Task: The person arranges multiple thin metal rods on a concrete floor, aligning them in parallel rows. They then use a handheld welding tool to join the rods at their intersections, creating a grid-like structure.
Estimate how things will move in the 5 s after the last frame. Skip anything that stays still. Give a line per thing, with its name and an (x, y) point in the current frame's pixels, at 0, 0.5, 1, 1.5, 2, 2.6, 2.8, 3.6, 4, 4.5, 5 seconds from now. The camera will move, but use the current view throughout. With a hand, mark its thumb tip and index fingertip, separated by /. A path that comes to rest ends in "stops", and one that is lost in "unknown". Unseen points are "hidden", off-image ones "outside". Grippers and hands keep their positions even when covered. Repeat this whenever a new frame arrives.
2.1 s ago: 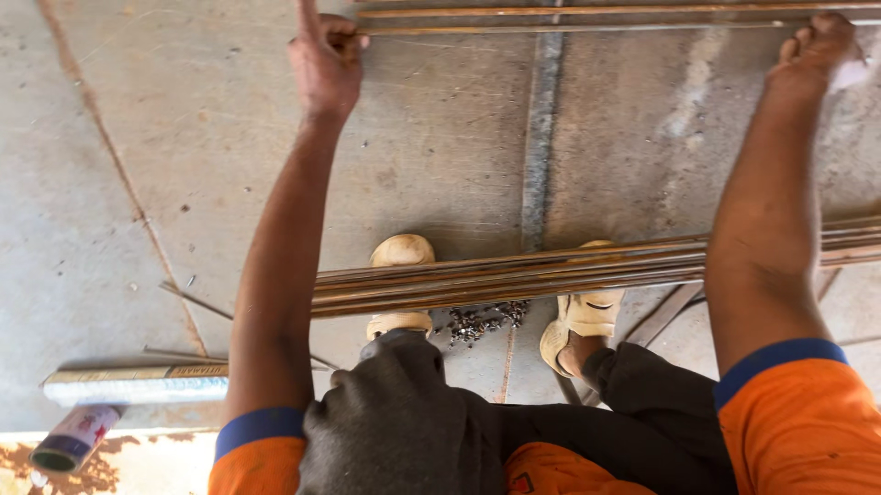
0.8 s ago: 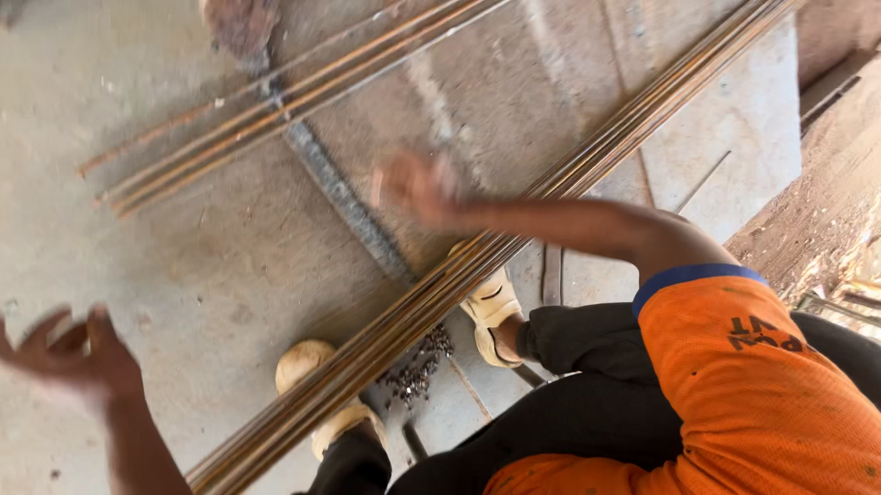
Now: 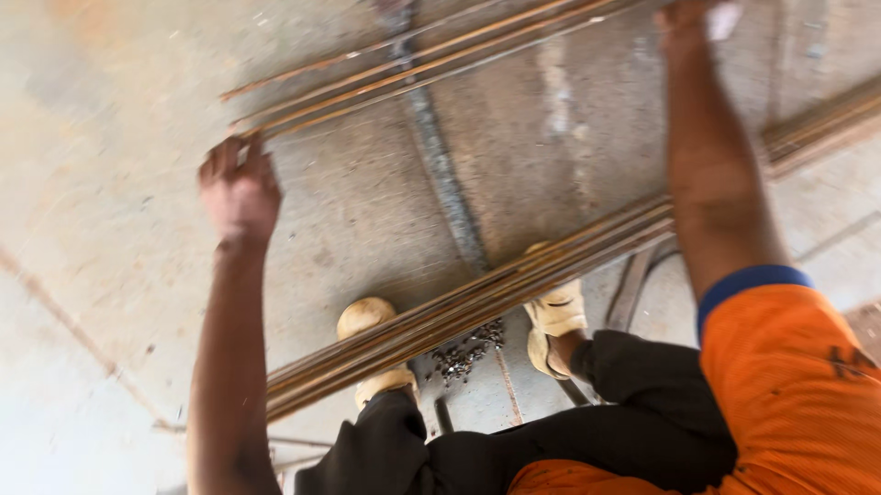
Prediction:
thin rusty metal rod: (468, 65) (462, 70) (462, 68) hidden hidden hidden (454, 81) stops
thin rusty metal rod: hidden hidden hidden hidden hidden hidden hidden hidden (526, 239) (520, 199) (497, 183)
left hand: (263, 145)/(259, 121) (257, 129)/(259, 124) (256, 134)/(259, 124) (210, 200)/(211, 198) (209, 322)/(202, 313) (311, 346)/(306, 336) (316, 355)/(315, 353) (314, 356)/(313, 354) (284, 342)/(286, 347) (176, 333)/(171, 320) (186, 319)/(175, 316)
right hand: outside outside outside (537, 151)/(528, 124) (464, 342)/(450, 335) (442, 174)/(437, 178) (440, 75)/(432, 69) (429, 71)/(421, 71) (599, 66)/(617, 53) (639, 143)/(634, 147) (585, 136)/(580, 128)

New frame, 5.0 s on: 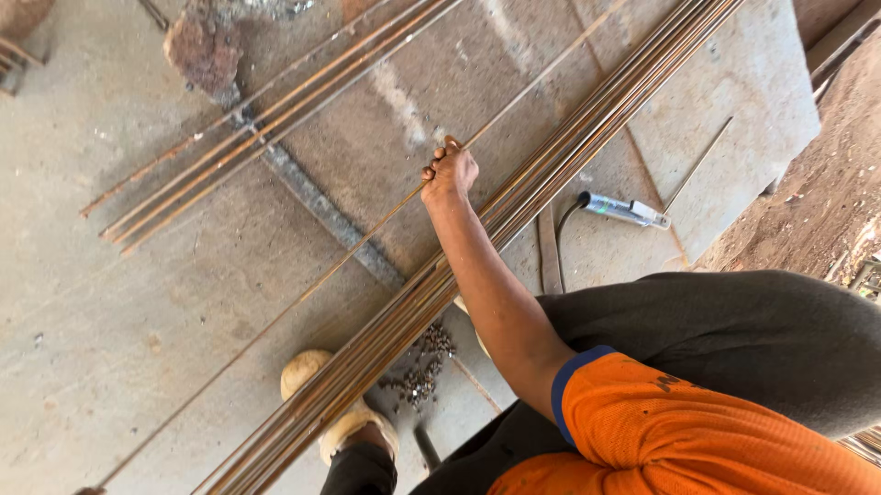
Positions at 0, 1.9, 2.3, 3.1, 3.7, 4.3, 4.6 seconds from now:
thin rusty metal rod: (399, 206) (295, 136) (288, 141) (299, 132) (315, 126) stops
left hand: (125, 445)/(113, 446) (154, 242)/(70, 229) (147, 237)/(42, 234) (145, 239)/(44, 227) (145, 250)/(78, 247) (143, 416)/(58, 462) (165, 426)/(89, 463)
right hand: (451, 140)/(445, 134) (450, 5)/(448, 4) outside (442, 5)/(443, 10) (429, 7)/outside (431, 368)/(401, 373) (406, 361)/(391, 360)

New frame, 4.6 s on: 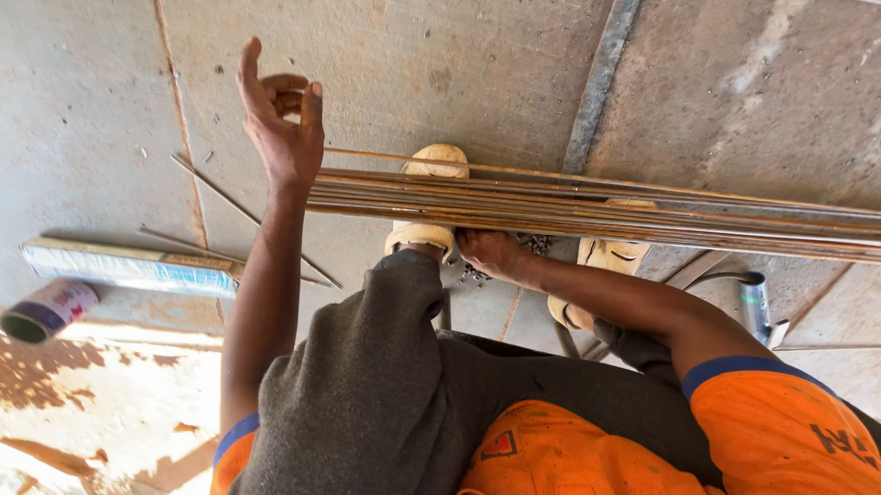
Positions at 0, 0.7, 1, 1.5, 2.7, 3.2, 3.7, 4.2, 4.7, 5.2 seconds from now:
thin rusty metal rod: (578, 177) (578, 177) (612, 179) (609, 178) (612, 179) (609, 178) (611, 176) (609, 176) stops
left hand: (313, 86)/(252, 48) (376, 171)/(375, 155) (370, 170)/(370, 159) (368, 170)/(365, 157) (369, 168)/(365, 166) stops
right hand: (474, 237)/(465, 224) outside outside outside outside outside outside outside outside outside

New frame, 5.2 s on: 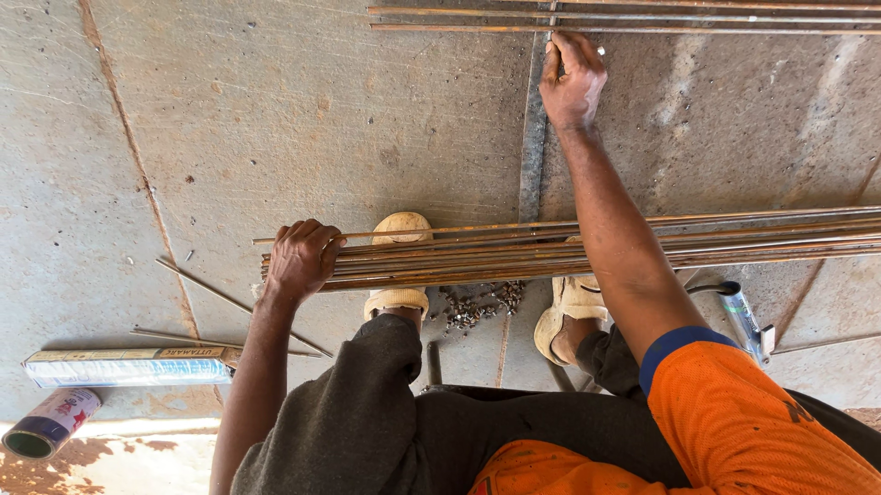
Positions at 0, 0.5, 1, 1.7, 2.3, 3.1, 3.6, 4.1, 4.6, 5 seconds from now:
thin rusty metal rod: (551, 224) (571, 213) (634, 179) (630, 143) (625, 92) (616, 42) (596, 42) (613, 38) (612, 47) (612, 47)
left hand: (341, 240)/(336, 238) (330, 223)/(330, 223) (253, 169)/(254, 162) (336, 172)/(331, 168) (365, 117)/(363, 114) (370, 40)/outside (378, 39)/outside (375, 34)/outside (297, 101)/(246, 55) (267, 191)/(214, 164)
right hand: (549, 31)/(551, 20) (629, 47)/(638, 34) (710, 164)/(704, 160) (686, 118)/(686, 111) (737, 70)/(742, 70) (764, 33)/(767, 37) (762, 32)/(768, 36) (782, 26)/(769, 30) (521, 166)/(513, 145) (493, 305)/(479, 291)

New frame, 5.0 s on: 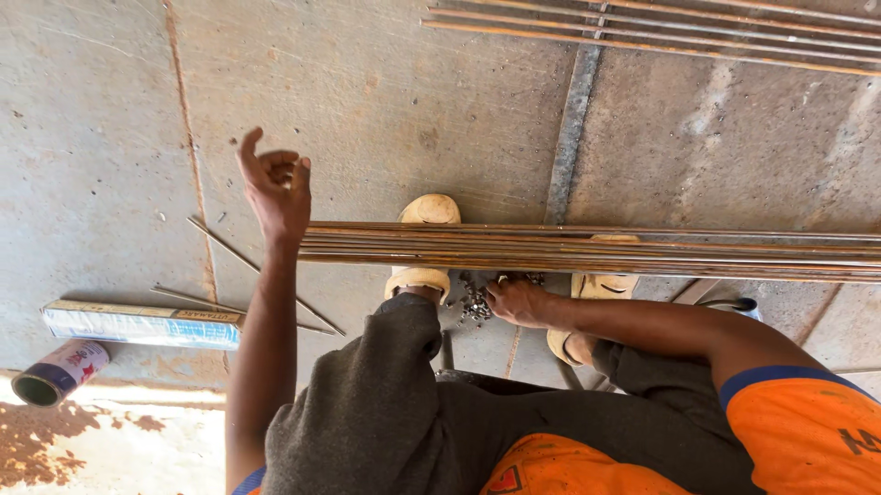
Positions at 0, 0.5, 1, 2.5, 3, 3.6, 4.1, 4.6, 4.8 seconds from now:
thin rusty metal rod: hidden hidden hidden (585, 233) (604, 192) (635, 154) (653, 125) (657, 78) (661, 66)
left hand: (302, 163)/(257, 130) (323, 173)/(291, 147) (368, 219)/(369, 218) (367, 226)/(364, 236) (356, 176)/(346, 178) (297, 167)/(290, 160) (379, 130)/(373, 124) (425, 76)/(422, 64) (418, 50)/(413, 6)
right hand: (504, 303)/(491, 288) (488, 281)/(488, 285) (576, 108)/(577, 95) (605, 49)/(599, 42) (758, 179)/(763, 185) (706, 149)/(699, 140) (750, 125)/(754, 116) (802, 78)/(808, 80) (807, 74)/(816, 80)

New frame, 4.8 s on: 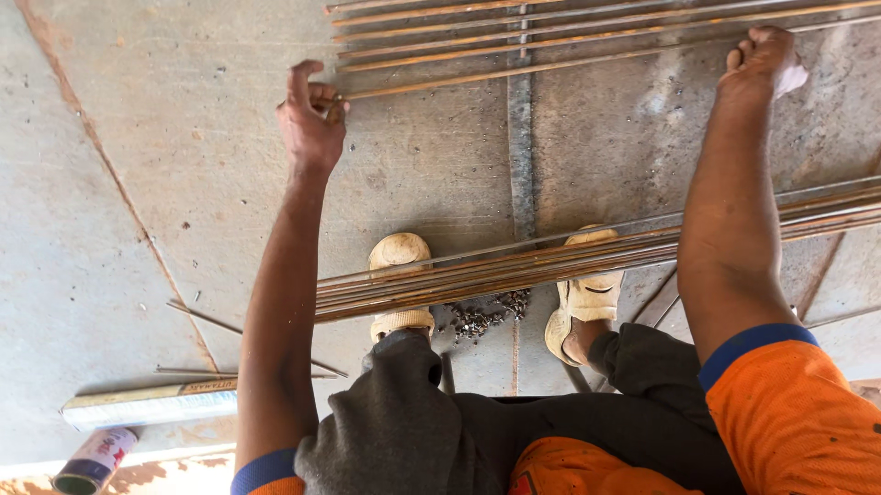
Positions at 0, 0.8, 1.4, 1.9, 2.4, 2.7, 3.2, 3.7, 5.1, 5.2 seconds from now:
thin rusty metal rod: (592, 59) (582, 53) (582, 78) stops
thin gray metal rod: (585, 230) (585, 230) (585, 230) (585, 230) (585, 230) (585, 230) (573, 223) (573, 223) (574, 195) (563, 169)
left hand: (343, 87)/(325, 47) (345, 70)/(303, 13) (322, 108)/(264, 59) (275, 214)/(216, 194) (299, 230)/(266, 208) (346, 256)/(349, 258) (351, 268)/(348, 271) (353, 267)/(349, 269) (324, 243)/(318, 244) (301, 226)/(295, 229)
right hand: (764, 17)/(775, 21) (771, 11)/(772, 9) outside (467, 307)/(452, 296) (474, 300)/(463, 303) (527, 97)/(519, 95) (546, 60)/(542, 50) (536, 50)/(530, 48) (720, 104)/(763, 104) (718, 135)/(731, 137)

